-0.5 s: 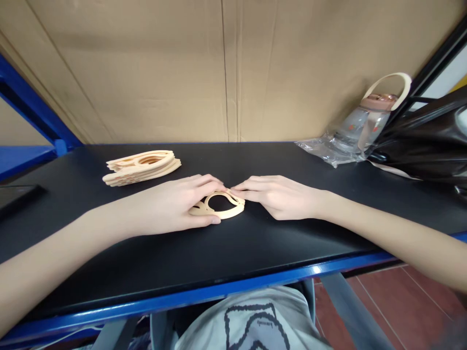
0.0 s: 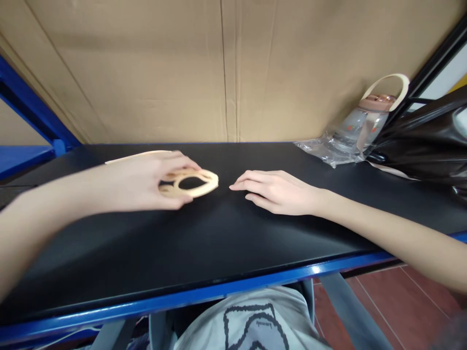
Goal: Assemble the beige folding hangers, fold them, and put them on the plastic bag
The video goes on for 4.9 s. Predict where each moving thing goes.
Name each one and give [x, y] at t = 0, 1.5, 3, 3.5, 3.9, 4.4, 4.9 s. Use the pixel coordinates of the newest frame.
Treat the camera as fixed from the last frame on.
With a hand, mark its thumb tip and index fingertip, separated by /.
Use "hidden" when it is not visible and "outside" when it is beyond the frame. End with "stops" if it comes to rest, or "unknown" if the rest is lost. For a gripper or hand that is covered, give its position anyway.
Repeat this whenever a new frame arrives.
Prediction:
beige folding hanger: [186, 184] [146, 155] [216, 155] [217, 157] [215, 157] [215, 155] [215, 150]
stack of beige folding hangers: [139, 157] [144, 169] [217, 166] [218, 166] [216, 166] [216, 164] [216, 159]
left hand: [187, 194]/[200, 173] [147, 177]/[145, 142] unknown
right hand: [250, 197]/[232, 191] [251, 199]/[238, 198] [239, 168]/[238, 151] [242, 172]/[239, 150] [241, 178]/[239, 153] [246, 176]/[244, 153] [243, 186]/[242, 162]

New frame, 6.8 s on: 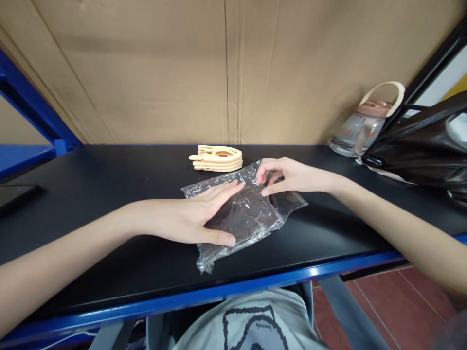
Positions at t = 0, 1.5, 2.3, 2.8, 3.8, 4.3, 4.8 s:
clear plastic bag: [241, 212] [216, 193] [220, 191] [227, 190] [232, 197] [245, 197] [241, 215]
left hand: [231, 242]/[243, 184] [250, 245]/[252, 185] [247, 224]/[248, 173] [244, 219]/[249, 172] [245, 209]/[252, 181] [246, 204]/[257, 174] [254, 234]/[272, 200]
right hand: [263, 197]/[259, 188] [241, 222]/[249, 222] [247, 211]/[251, 202] [248, 200]/[242, 198] [251, 199]/[251, 215] [250, 185]/[256, 199] [240, 233]/[220, 200]

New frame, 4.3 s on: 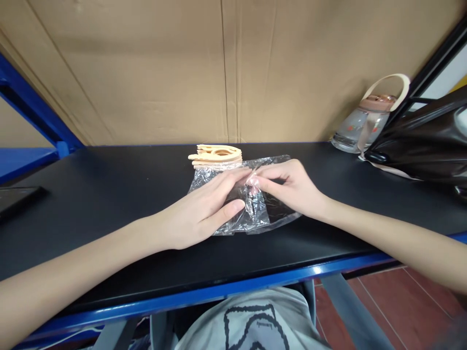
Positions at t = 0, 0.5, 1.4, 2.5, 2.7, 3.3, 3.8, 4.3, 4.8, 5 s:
beige folding hanger: [217, 152] [217, 152] [217, 152] [216, 152] [215, 152] [215, 147] [245, 154] [291, 161] [295, 158] [293, 171]
clear plastic bag: [242, 196] [240, 214] [238, 217] [220, 209] [229, 199] [227, 202] [227, 202] [229, 202] stops
left hand: [245, 204]/[255, 173] [253, 234]/[271, 199] [206, 162]/[205, 149] [203, 161]/[200, 159] [200, 160]/[198, 159] [202, 158]/[203, 156] [233, 173]/[228, 165] [227, 177]/[233, 155] [227, 175]/[230, 160] [223, 171]/[226, 158]
right hand: [248, 184]/[255, 198] [239, 233]/[219, 200] [245, 227]/[242, 224] [259, 160]/[263, 181] [259, 160]/[258, 163] [263, 157]/[259, 152] [244, 188]/[242, 136] [284, 172]/[280, 159] [292, 175]/[276, 158] [293, 185]/[275, 174]

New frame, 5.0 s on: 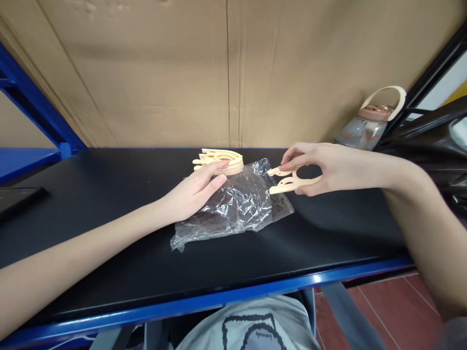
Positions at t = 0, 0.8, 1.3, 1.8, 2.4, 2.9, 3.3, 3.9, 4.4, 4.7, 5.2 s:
beige folding hanger: [295, 178] [257, 190] [242, 185] [237, 186] [229, 189] [223, 192] [217, 192] [223, 196] [221, 196] [216, 206] [216, 206]
clear plastic bag: [230, 203] [228, 209] [226, 208] [221, 209] [221, 210] [219, 211] [218, 211] [229, 215] [235, 215] [231, 226] [223, 231]
left hand: [226, 176]/[229, 163] [233, 187]/[240, 182] [234, 189]/[241, 185] [234, 194]/[239, 184] [236, 197]/[245, 187] [224, 205]/[237, 186] [217, 194]/[230, 182] [211, 212]/[215, 179] [225, 216]/[226, 185] [214, 178]/[209, 164] [203, 169]/[198, 167]
right hand: [295, 191]/[277, 180] [273, 201]/[272, 183] [262, 192]/[259, 195] [251, 193]/[250, 183] [251, 195]/[253, 186] [259, 203]/[250, 199] [253, 206]/[237, 195] [255, 207]/[236, 203] [245, 203]/[248, 196] [250, 200]/[238, 201] [273, 173]/[261, 181]

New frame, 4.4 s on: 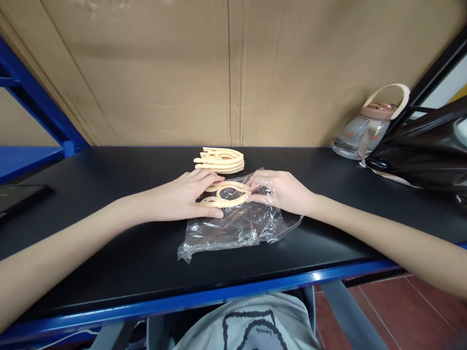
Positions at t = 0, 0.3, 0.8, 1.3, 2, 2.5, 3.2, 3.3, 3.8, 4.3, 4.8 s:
beige folding hanger: [221, 194] [216, 205] stops
beige folding hanger: [221, 156] [221, 156] [220, 157] [222, 155] [251, 160] [291, 179] [294, 203] [287, 199] [269, 211] [243, 227] [217, 238]
clear plastic bag: [235, 213] [231, 224] [223, 228] [223, 229] [223, 229] [222, 229] [223, 223] [223, 223] [223, 223] [218, 226] [216, 228]
left hand: [225, 214]/[226, 183] [215, 176]/[209, 163] [203, 167]/[199, 166] [201, 164]/[198, 168] [222, 175]/[212, 183] [230, 206]/[241, 195] [229, 192]/[235, 179] stops
right hand: [245, 201]/[248, 195] [250, 198]/[238, 200] [273, 172]/[261, 180] [261, 166]/[255, 160] [250, 193]/[246, 138] [299, 196]/[280, 166] [313, 217]/[278, 185] [303, 212]/[272, 181] [285, 232]/[259, 199] [277, 235]/[251, 205] [257, 235]/[253, 202]

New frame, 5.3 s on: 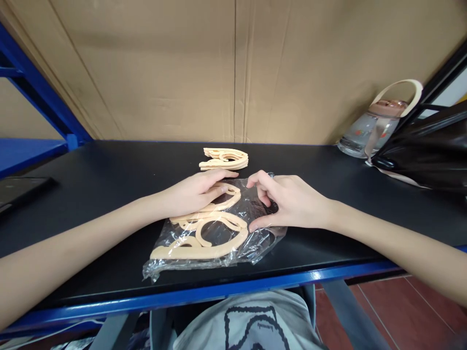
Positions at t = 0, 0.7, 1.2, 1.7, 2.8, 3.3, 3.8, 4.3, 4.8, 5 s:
beige folding hanger: [225, 157] [224, 157] [225, 157] [253, 164] [298, 188] [269, 192] [242, 191] [233, 194] [211, 194] [210, 195]
clear plastic bag: [217, 225] [220, 224] [220, 224] [220, 224] [219, 224] [219, 223] [222, 223] [221, 223] [208, 222] [209, 222]
left hand: [230, 187]/[240, 174] [212, 163]/[208, 143] [216, 171]/[209, 143] [241, 182]/[229, 143] [223, 183]/[229, 170] [223, 185]/[230, 171] [229, 185]/[237, 171] [232, 190]/[244, 184] [176, 191]/[189, 167] [152, 210]/[177, 183]
right hand: [248, 229]/[249, 192] [271, 183]/[254, 163] [270, 175]/[259, 156] [263, 195]/[259, 124] [313, 197]/[284, 182] [280, 207]/[266, 185] [248, 209]/[253, 179] [253, 206]/[259, 185] [251, 203]/[262, 184] [251, 203]/[264, 186]

